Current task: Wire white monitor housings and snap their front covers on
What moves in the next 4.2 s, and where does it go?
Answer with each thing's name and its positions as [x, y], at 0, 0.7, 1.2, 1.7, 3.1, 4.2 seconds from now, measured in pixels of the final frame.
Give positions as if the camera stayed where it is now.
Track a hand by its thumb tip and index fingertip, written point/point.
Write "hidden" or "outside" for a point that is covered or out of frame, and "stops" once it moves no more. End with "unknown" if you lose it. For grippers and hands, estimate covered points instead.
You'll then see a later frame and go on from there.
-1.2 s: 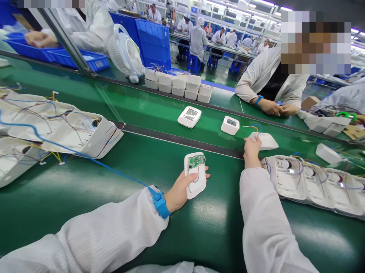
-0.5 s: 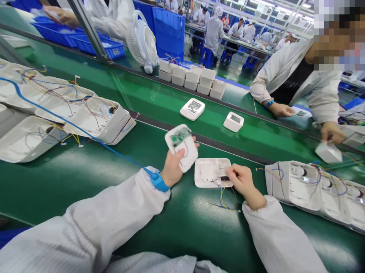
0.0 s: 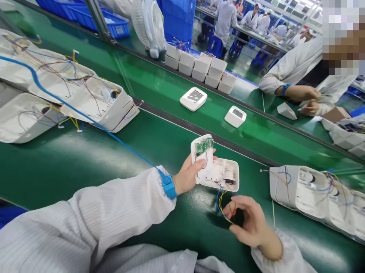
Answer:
white front cover with screen: [202, 156] [204, 158] [205, 159] [206, 161] [206, 164] [208, 167]
left hand: [206, 159]/[212, 151] [209, 164]/[216, 154] [209, 168]/[215, 158] [212, 169]/[215, 154] [215, 173]/[217, 173] [213, 177]/[218, 170]
right hand: [232, 228]/[231, 198] [219, 158]/[218, 157] [218, 154]/[216, 153] [215, 159]/[213, 161] [214, 159]/[215, 161] [215, 163]/[217, 147]

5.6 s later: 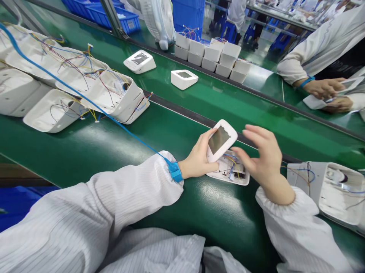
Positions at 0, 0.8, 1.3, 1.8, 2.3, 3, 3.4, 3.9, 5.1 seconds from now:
white front cover with screen: [221, 140] [220, 144] [217, 143] [219, 143] [222, 144] [227, 148] [223, 146] [224, 147] [231, 153]
white monitor housing with wires: [229, 168] [229, 168] [229, 168] [229, 168] [229, 168] [229, 168] [229, 168] [229, 168] [237, 175]
left hand: [222, 166]/[219, 130] [222, 168]/[226, 133] [219, 165]/[223, 130] [220, 165]/[225, 132] [222, 166]/[228, 134] [227, 173]/[235, 139] [228, 169]/[229, 134] [228, 169]/[230, 135] [229, 179]/[234, 140]
right hand: [234, 149]/[234, 139] [221, 152]/[223, 154] [223, 152]/[222, 152] [224, 152]/[222, 153] [224, 153]/[221, 154] [225, 153]/[220, 155] [232, 152]/[229, 151] [235, 152]/[233, 151] [231, 156]/[230, 158]

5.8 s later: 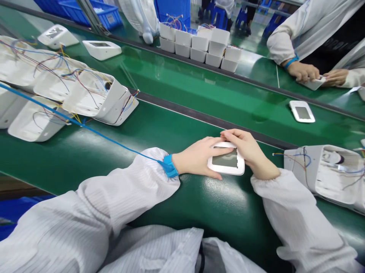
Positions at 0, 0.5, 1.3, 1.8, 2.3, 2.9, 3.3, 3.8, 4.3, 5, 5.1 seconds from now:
white front cover with screen: [226, 159] [228, 159] [216, 155] [213, 157] [212, 157] [213, 148] [211, 127] [205, 140] [209, 143] stops
white monitor housing with wires: [226, 165] [227, 165] [220, 158] [220, 158] [220, 157] [221, 140] [217, 131] [212, 135] stops
left hand: [221, 181]/[235, 151] [223, 185]/[234, 145] [218, 141]/[221, 143] [219, 145]/[224, 143] [219, 145]/[224, 142] [217, 140]/[220, 136] [202, 123]/[206, 120] [220, 150]/[208, 118] [222, 151]/[209, 127] stops
right hand: [224, 134]/[221, 134] [229, 132]/[225, 130] [228, 132]/[223, 131] [223, 136]/[224, 137] [225, 134]/[225, 135] [224, 136]/[224, 129] [225, 136]/[220, 131] [217, 147]/[219, 131] [219, 146]/[219, 133] stops

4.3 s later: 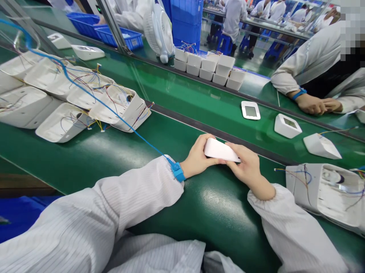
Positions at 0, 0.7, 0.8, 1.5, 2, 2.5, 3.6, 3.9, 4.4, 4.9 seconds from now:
white front cover with screen: [222, 155] [222, 155] [223, 155] [223, 156] [225, 155] [244, 129] [249, 105] stops
white monitor housing with wires: [221, 149] [222, 149] [222, 149] [222, 150] [225, 149] [242, 135] [246, 109] stops
white front cover with screen: [250, 110] [250, 110] [250, 110] [250, 110] [250, 110] [250, 110] [214, 95] [210, 93] [211, 117] [219, 140]
white monitor housing with wires: [322, 146] [322, 146] [322, 146] [322, 146] [322, 146] [322, 146] [282, 112] [267, 112] [231, 164] [227, 166]
left hand: [226, 163]/[215, 140] [227, 162]/[216, 139] [227, 162]/[216, 139] [227, 162]/[216, 141] [226, 161]/[217, 135] [224, 163]/[226, 145] [216, 101]/[210, 95] [212, 101]/[204, 91] [210, 145]/[201, 116] [211, 151]/[222, 142]
right hand: [224, 157]/[224, 145] [225, 157]/[225, 145] [225, 157]/[225, 145] [224, 159]/[224, 146] [226, 158]/[227, 143] [258, 133]/[256, 131] [265, 126]/[264, 127] [263, 124]/[258, 131] [239, 154]/[246, 166] [238, 165]/[232, 159]

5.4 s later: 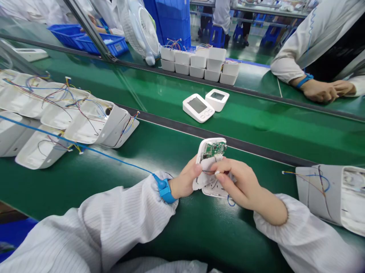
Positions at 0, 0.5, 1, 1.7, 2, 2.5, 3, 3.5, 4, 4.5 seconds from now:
white front cover with screen: hidden [198, 170] [195, 173] [197, 174] [197, 174] [197, 177] [199, 183] [199, 182] [209, 166] [204, 165]
left hand: [202, 165]/[221, 156] [212, 173]/[215, 156] [216, 177]/[219, 167] [216, 177]/[218, 175] [216, 177]/[218, 175] [215, 179]/[220, 172] [215, 184]/[223, 171] [191, 149]/[209, 141] [183, 142]/[205, 139] [222, 183]/[214, 140]
right hand: [218, 177]/[214, 179] [220, 161]/[220, 162] [219, 163]/[219, 167] [219, 162]/[221, 167] [219, 162]/[221, 166] [219, 162]/[227, 160] [219, 168]/[219, 149] [225, 168]/[229, 160] [229, 163]/[244, 163] [221, 168]/[211, 167]

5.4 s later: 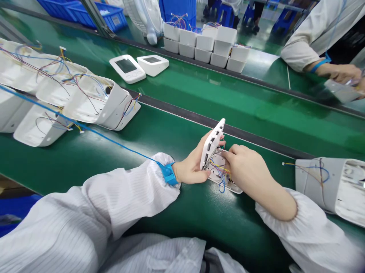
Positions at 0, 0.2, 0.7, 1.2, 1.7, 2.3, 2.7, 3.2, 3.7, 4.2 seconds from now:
white front cover with screen: [212, 144] [213, 143] [210, 143] [208, 141] [212, 142] [214, 144] [219, 147] [214, 144] stops
left hand: [216, 178]/[225, 140] [216, 173]/[221, 135] [211, 171]/[219, 133] [210, 166]/[219, 138] [212, 166]/[221, 136] [212, 168]/[222, 142] [219, 172]/[228, 141] [217, 169]/[225, 144] [216, 168]/[223, 142] [213, 168]/[223, 145]
right hand: [228, 161]/[227, 162] [228, 158]/[228, 161] [218, 153]/[219, 154] [219, 153]/[219, 154] [220, 152]/[217, 153] [223, 153]/[217, 157] [221, 152]/[219, 157] [234, 155]/[232, 158] [226, 157]/[228, 156] [228, 174]/[226, 177]

